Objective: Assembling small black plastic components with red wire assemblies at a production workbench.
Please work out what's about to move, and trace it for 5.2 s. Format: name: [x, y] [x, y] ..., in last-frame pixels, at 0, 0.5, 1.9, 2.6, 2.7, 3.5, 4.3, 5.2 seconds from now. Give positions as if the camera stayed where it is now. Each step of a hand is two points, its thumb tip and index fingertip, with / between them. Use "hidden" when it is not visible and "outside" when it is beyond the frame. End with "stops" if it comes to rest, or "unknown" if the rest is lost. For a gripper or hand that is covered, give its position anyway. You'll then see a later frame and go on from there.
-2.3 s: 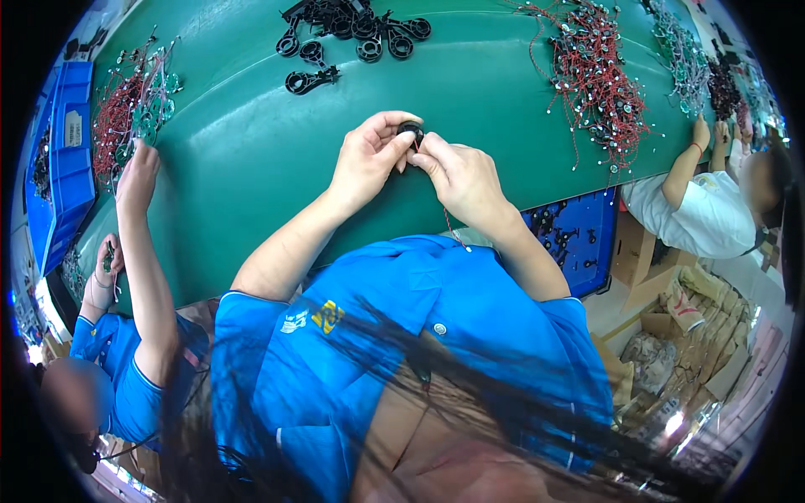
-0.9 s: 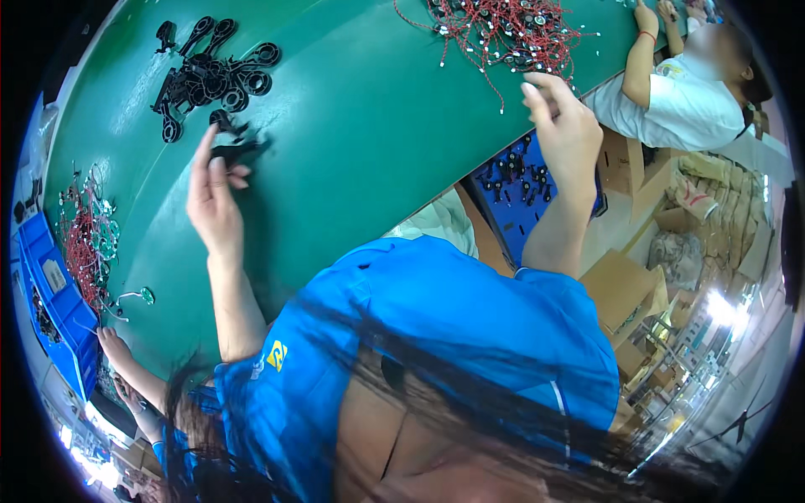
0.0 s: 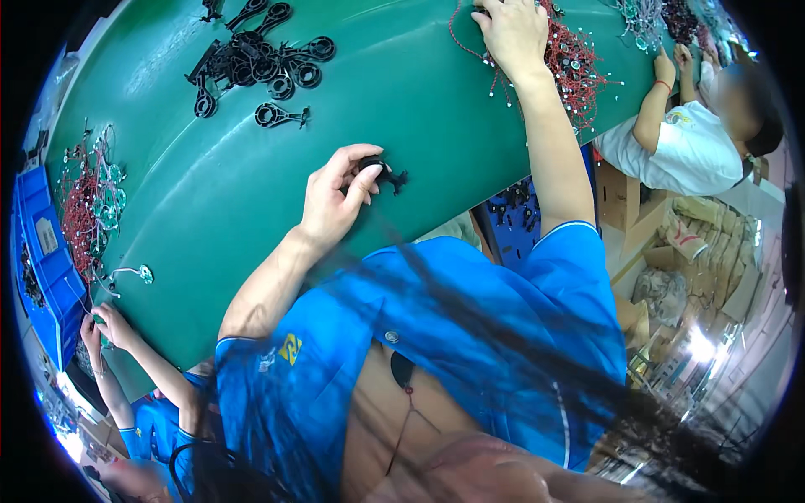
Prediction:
black plastic ring bracket: [380, 171] [373, 165] [367, 156] [363, 161] [363, 161] [366, 167] hidden hidden
red wire assembly: hidden [517, 106] [374, 161] [370, 172] [370, 172] [374, 174] hidden hidden
black plastic ring bracket: [278, 116] [278, 116] [278, 116] [278, 116] [278, 116] [278, 116] [292, 120] [338, 151]
red wire assembly: hidden hidden [463, 67] [463, 67] [463, 67] [463, 67] [463, 67] [351, 157]
left hand: [374, 172]/[377, 152] [365, 164]/[370, 142] [371, 168]/[371, 136] [363, 169]/[369, 143] [362, 169]/[370, 143] [366, 170]/[373, 147] [294, 135]/[282, 113] [333, 161]/[338, 130]
right hand: [479, 17]/[482, 5] [570, 79]/[546, 41] [387, 169]/[388, 167] [378, 184]/[383, 182] [379, 184]/[383, 182] [383, 180]/[386, 165] [484, 94]/[485, 79] [362, 168]/[362, 173]

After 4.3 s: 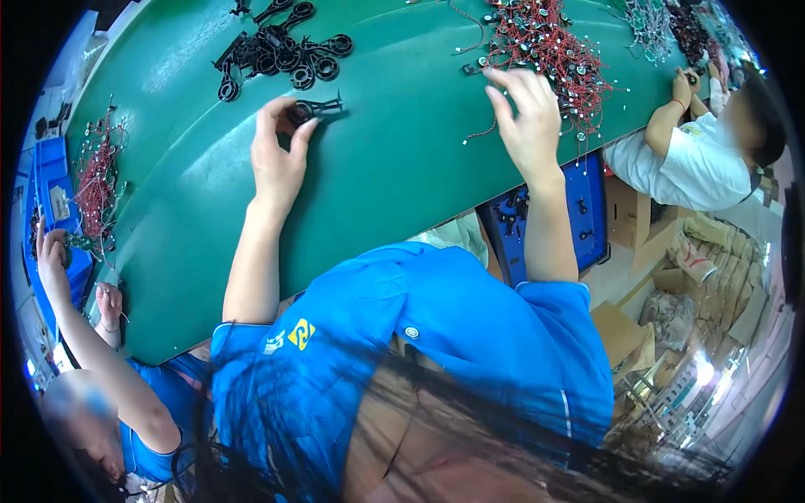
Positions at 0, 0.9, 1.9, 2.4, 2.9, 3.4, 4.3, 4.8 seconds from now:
black plastic ring bracket: [308, 111] [349, 139] [349, 144] [378, 161] hidden hidden hidden hidden
red wire assembly: [473, 69] [361, 146] [363, 145] [390, 169] hidden hidden hidden hidden
black plastic ring bracket: [229, 87] [229, 87] [229, 87] [229, 87] [228, 90] [232, 107] [344, 126] [311, 126]
red wire assembly: hidden hidden hidden hidden hidden hidden outside [309, 118]
left hand: [309, 126]/[299, 104] [344, 150]/[351, 121] [356, 149]/[356, 127] [375, 167]/[377, 141] [242, 99]/[225, 76] [210, 106]/[223, 94] [336, 131]/[340, 106] [309, 132]/[303, 107]
right hand: [491, 94]/[492, 79] [371, 158]/[371, 162] [376, 154]/[383, 148] [390, 171]/[393, 148] [565, 179]/[577, 158] [506, 6]/outside outside [299, 103]/[328, 103]

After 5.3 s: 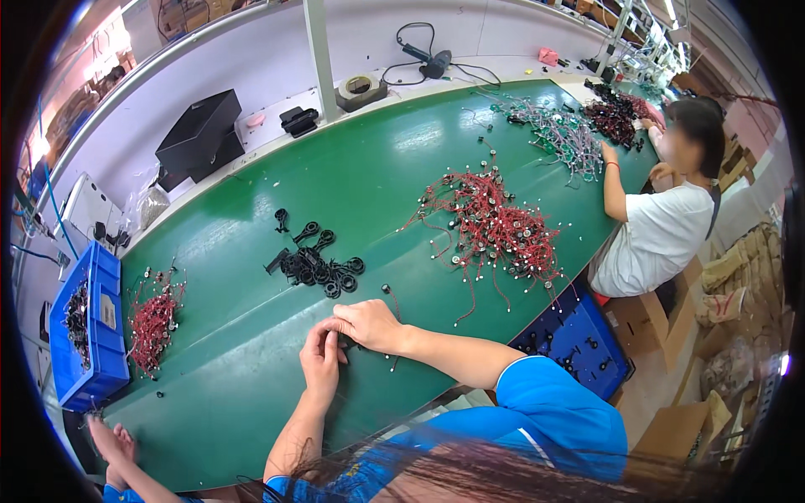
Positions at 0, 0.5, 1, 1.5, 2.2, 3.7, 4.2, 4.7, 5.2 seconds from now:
black plastic ring bracket: [342, 338] [324, 320] [324, 318] [325, 324] [323, 322] hidden hidden hidden hidden
red wire assembly: [396, 312] [396, 312] [396, 312] [396, 312] [396, 312] [396, 312] [396, 319] [397, 322] [335, 323]
black plastic ring bracket: hidden hidden hidden hidden hidden hidden [331, 283] [313, 292] [327, 331]
left hand: [333, 335]/[334, 322] [320, 325]/[320, 313] [319, 323]/[317, 311] [326, 331]/[319, 320] [323, 325]/[317, 318] [342, 292]/[335, 280] [334, 297]/[326, 282] [315, 301]/[315, 280] [324, 339]/[318, 325]
right hand: [331, 324]/[345, 321] [331, 320]/[339, 320] [333, 322]/[338, 325] [336, 327]/[343, 327] [333, 329]/[346, 330] [425, 297]/[426, 287] [370, 276]/[369, 269] [363, 276]/[355, 262] [340, 311]/[342, 313]

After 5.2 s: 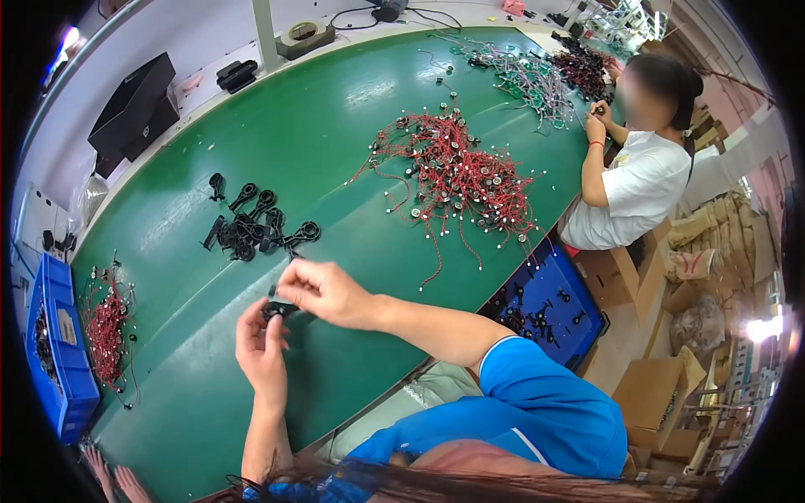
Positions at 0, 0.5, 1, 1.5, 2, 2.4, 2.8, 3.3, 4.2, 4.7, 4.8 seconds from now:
red wire assembly: [282, 302] [277, 318] [282, 313] [295, 304] [293, 303] [290, 306] [303, 299] hidden hidden hidden hidden
black plastic ring bracket: [275, 311] [273, 314] [277, 308] [286, 303] [281, 303] [277, 304] [293, 300] hidden hidden hidden hidden
black plastic ring bracket: [293, 254] [293, 254] [293, 254] [293, 254] [293, 254] [293, 254] [293, 254] [287, 275] [278, 309] [287, 313] [288, 313]
left hand: [273, 320]/[265, 305] [276, 321]/[270, 306] [273, 323]/[272, 305] [290, 317]/[277, 297] [290, 313]/[280, 298] [278, 310]/[273, 298] [290, 313]/[282, 296] [303, 278]/[313, 253] [271, 294]/[269, 281] [275, 298]/[274, 280] [277, 302]/[275, 286]
right hand: [286, 287]/[288, 289] [287, 321]/[292, 319] [292, 314]/[299, 311] [298, 308]/[303, 311] [297, 310]/[299, 313] [301, 317]/[301, 311] [300, 316]/[292, 296] [517, 295]/[518, 279] [406, 201]/[409, 196] [273, 277]/[275, 271] [276, 293]/[277, 288]

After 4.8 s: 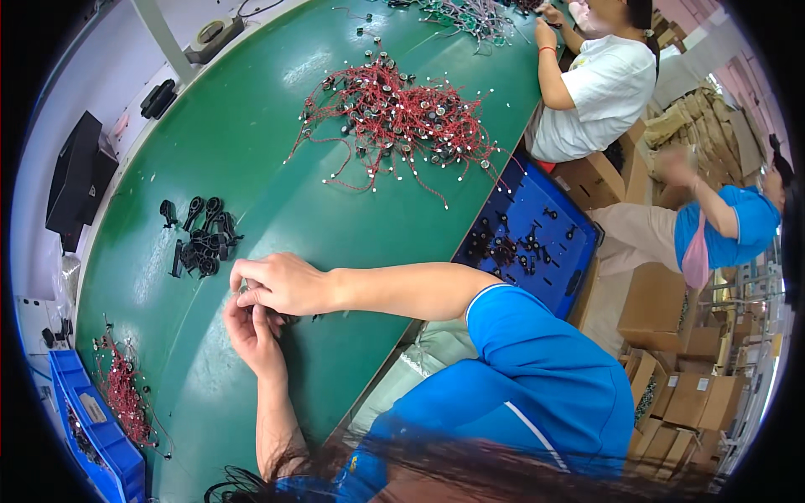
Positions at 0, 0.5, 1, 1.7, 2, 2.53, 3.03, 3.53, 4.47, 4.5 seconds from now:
black plastic ring bracket: [267, 312] [263, 312] [250, 301] [253, 284] [256, 282] [252, 286] [250, 287] [399, 216] hidden hidden
black plastic ring bracket: [256, 227] [256, 227] [256, 227] [256, 227] [256, 227] [256, 227] [256, 227] [310, 302] [278, 277] [281, 277]
red wire assembly: hidden [341, 310] [254, 298] [256, 286] [261, 284] [260, 290] [256, 289] [406, 221] hidden hidden
left hand: [252, 305]/[245, 289] [251, 308]/[244, 296] [243, 304]/[237, 288] [250, 297]/[243, 278] [262, 293]/[246, 276] [257, 295]/[245, 279] [246, 296]/[238, 284] [293, 297]/[279, 282] [270, 290]/[271, 283] [271, 291]/[272, 282]
right hand: [246, 297]/[246, 291] [249, 296]/[246, 289] [259, 292]/[262, 294] [266, 287]/[269, 289] [268, 287]/[274, 286] [267, 293]/[283, 291] [268, 286]/[279, 282] [413, 228]/[413, 223] [303, 125]/[313, 116] [302, 123]/[312, 115]

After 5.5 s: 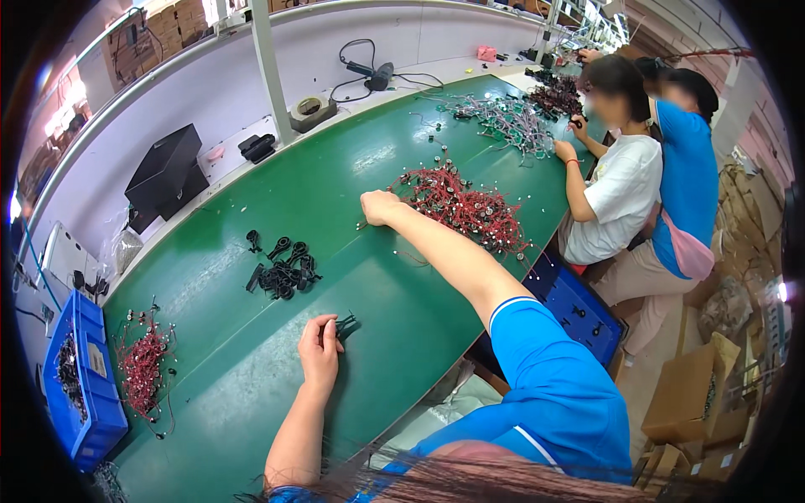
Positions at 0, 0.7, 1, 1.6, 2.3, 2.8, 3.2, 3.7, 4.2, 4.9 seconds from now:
black plastic ring bracket: [337, 327] [336, 328] [313, 328] [323, 339] [324, 322] [319, 313] [322, 318] [308, 323] stops
red wire assembly: hidden hidden hidden hidden [327, 297] [327, 313] [328, 320] [310, 327] [310, 326] hidden
left hand: [330, 326]/[335, 321] [330, 327]/[332, 319] [309, 324]/[305, 311] [318, 338]/[314, 323] [317, 324]/[313, 309] [320, 323]/[315, 307] [332, 328]/[318, 312] [308, 330]/[306, 317] stops
right hand: [374, 215]/[381, 210] [321, 237]/[333, 230] [309, 315]/[318, 305] [321, 327]/[328, 326] [336, 302]/[334, 299] [335, 314]/[334, 314] [340, 323]/[336, 320] [322, 330]/[331, 325] [319, 332]/[329, 327] [315, 326]/[319, 311]

